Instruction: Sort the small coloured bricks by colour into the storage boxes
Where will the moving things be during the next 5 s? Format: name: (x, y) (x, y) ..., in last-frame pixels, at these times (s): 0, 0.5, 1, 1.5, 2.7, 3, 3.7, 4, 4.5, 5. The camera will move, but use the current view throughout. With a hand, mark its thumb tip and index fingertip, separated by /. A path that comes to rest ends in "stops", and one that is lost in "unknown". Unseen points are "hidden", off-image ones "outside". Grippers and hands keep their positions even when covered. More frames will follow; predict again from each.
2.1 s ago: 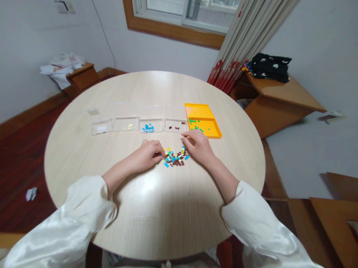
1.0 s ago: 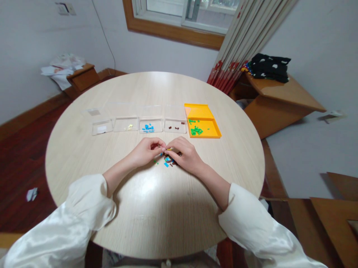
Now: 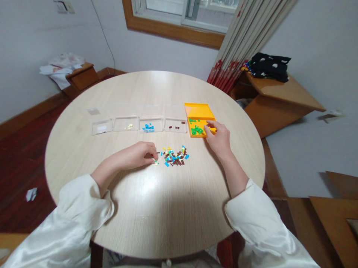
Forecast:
small green brick: (156, 161) (164, 149) (167, 148) (186, 133) hidden hidden hidden hidden hidden hidden
small green brick: (158, 164) (158, 164) (158, 164) (163, 161) (167, 148) (167, 147) (169, 145) (184, 132) (206, 125) (201, 127)
left hand: (154, 161)/(156, 164) (163, 149)/(163, 151) (168, 149)/(165, 151) (165, 163)/(163, 159) (169, 148)/(166, 151) (170, 146)/(167, 149) (170, 147)/(169, 150) (167, 148)/(167, 151) (164, 158)/(167, 161) (164, 159)/(168, 163)
right hand: (206, 127)/(204, 123) (180, 139)/(176, 138) (167, 149)/(164, 149) (187, 133)/(187, 136) (169, 147)/(167, 149) (168, 148)/(167, 149) (171, 144)/(170, 147) (185, 133)/(184, 136) (206, 126)/(203, 126) (201, 128)/(198, 127)

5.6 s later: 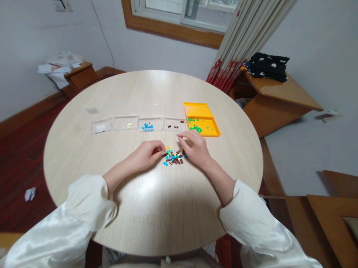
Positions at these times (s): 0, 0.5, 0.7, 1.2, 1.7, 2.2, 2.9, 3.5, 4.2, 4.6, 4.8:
small green brick: (166, 152) (166, 149) (170, 145) (200, 127) (198, 127) hidden hidden hidden hidden hidden hidden
small green brick: hidden hidden hidden hidden (166, 151) (168, 147) (176, 139) (203, 126) (197, 126) hidden hidden
left hand: (164, 153)/(164, 156) (167, 147)/(165, 149) (166, 147)/(167, 149) (164, 154)/(170, 155) (162, 153)/(165, 157) (164, 147)/(166, 149) (168, 147)/(170, 148) (171, 157)/(173, 161) (176, 158)/(178, 162) (171, 148)/(173, 150) (170, 145)/(171, 147)
right hand: (180, 138)/(175, 139) (167, 148)/(166, 150) (172, 144)/(171, 146) (199, 127)/(198, 127) (198, 128)/(196, 126) (180, 138)/(176, 137) (177, 140)/(175, 141) (203, 127)/(202, 126) (198, 127)/(196, 126) (182, 137)/(179, 137) (174, 144)/(169, 144)

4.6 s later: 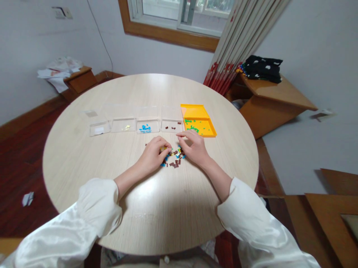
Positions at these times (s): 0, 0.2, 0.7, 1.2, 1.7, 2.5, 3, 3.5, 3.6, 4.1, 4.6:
small green brick: (171, 150) (169, 145) (172, 142) (199, 127) (197, 127) (194, 129) (193, 129) (192, 129) (192, 128) hidden hidden
small green brick: hidden hidden hidden hidden hidden (178, 153) (178, 153) (177, 150) (176, 149) (174, 146) (173, 142)
left hand: (169, 148)/(171, 151) (167, 146)/(168, 148) (169, 142)/(170, 144) (174, 151)/(180, 151) (177, 151)/(182, 151) (176, 150)/(178, 153) (176, 150)/(179, 153) (176, 152)/(178, 155) (176, 152)/(178, 155) (172, 144)/(174, 146) (171, 141)/(171, 144)
right hand: (179, 138)/(176, 138) (171, 144)/(166, 145) (174, 142)/(171, 144) (199, 128)/(197, 127) (197, 129)/(194, 127) (194, 130)/(191, 129) (193, 131)/(190, 130) (193, 130)/(190, 130) (193, 130)/(190, 130) (182, 140)/(179, 139) (174, 143)/(173, 144)

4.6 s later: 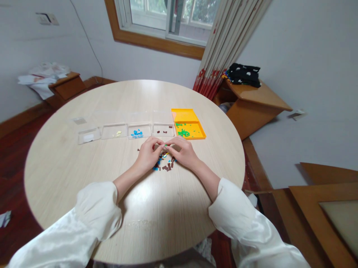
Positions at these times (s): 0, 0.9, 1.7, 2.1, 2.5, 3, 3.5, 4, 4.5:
small green brick: (165, 145) (189, 131) hidden hidden hidden hidden hidden hidden hidden
small brown brick: hidden hidden hidden hidden hidden (165, 155) (166, 154) (167, 147) (169, 128)
left hand: (163, 145)/(163, 147) (150, 141)/(150, 144) (153, 152)/(155, 152) (151, 153)/(154, 155) (150, 153)/(153, 156) (152, 151)/(154, 155) (152, 150)/(154, 153) (152, 149)/(154, 153) (150, 148)/(152, 150)
right hand: (165, 147)/(165, 148) (189, 132)/(187, 132) (166, 157)/(161, 155) (167, 156)/(162, 157) (170, 155)/(163, 158) (167, 156)/(165, 158) (168, 154)/(166, 157) (168, 147)/(166, 148) (171, 129)/(168, 129)

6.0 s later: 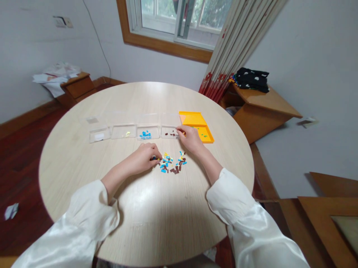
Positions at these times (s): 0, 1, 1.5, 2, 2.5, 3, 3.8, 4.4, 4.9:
small brown brick: hidden hidden (159, 157) (160, 157) (170, 138) (180, 129) hidden hidden hidden
small brown brick: hidden hidden hidden hidden hidden hidden (150, 160) (150, 159) (159, 144)
left hand: (158, 160)/(162, 161) (152, 154)/(155, 156) (153, 158)/(155, 158) (153, 155)/(156, 159) (154, 154)/(155, 158) (154, 149)/(155, 153) (146, 142)/(148, 144) stops
right hand: (178, 132)/(173, 132) (159, 159)/(156, 159) (159, 158)/(159, 158) (160, 158)/(161, 158) (171, 138)/(170, 140) (181, 131)/(178, 129) (150, 161)/(150, 161) (150, 160)/(150, 162) (162, 144)/(158, 146)

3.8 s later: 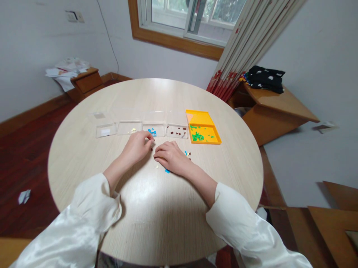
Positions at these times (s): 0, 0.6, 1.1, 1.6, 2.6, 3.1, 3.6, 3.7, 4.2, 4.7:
small brown brick: (154, 158) (155, 158) (164, 143) (184, 128) hidden hidden hidden hidden hidden hidden
small brown brick: hidden hidden (154, 139) (157, 139) (170, 135) (184, 129) hidden hidden hidden hidden
small brown brick: (152, 150) (152, 150) (152, 150) (152, 150) (152, 150) (152, 150) (152, 150) (152, 150) (155, 142) (159, 143)
left hand: (151, 140)/(153, 142) (152, 140)/(153, 143) (152, 139)/(154, 142) (155, 141)/(156, 143) (154, 141)/(154, 142) (149, 150)/(152, 152) (149, 148)/(152, 150) (150, 148)/(153, 150) (154, 143)/(155, 144) (161, 145)/(161, 146)
right hand: (154, 159)/(154, 160) (154, 158)/(154, 161) (167, 142)/(163, 144) (186, 130)/(181, 127) (173, 137)/(169, 137) (184, 132)/(181, 130) (178, 135)/(174, 136) (177, 136)/(173, 137) (174, 138)/(169, 139) (160, 146)/(157, 146)

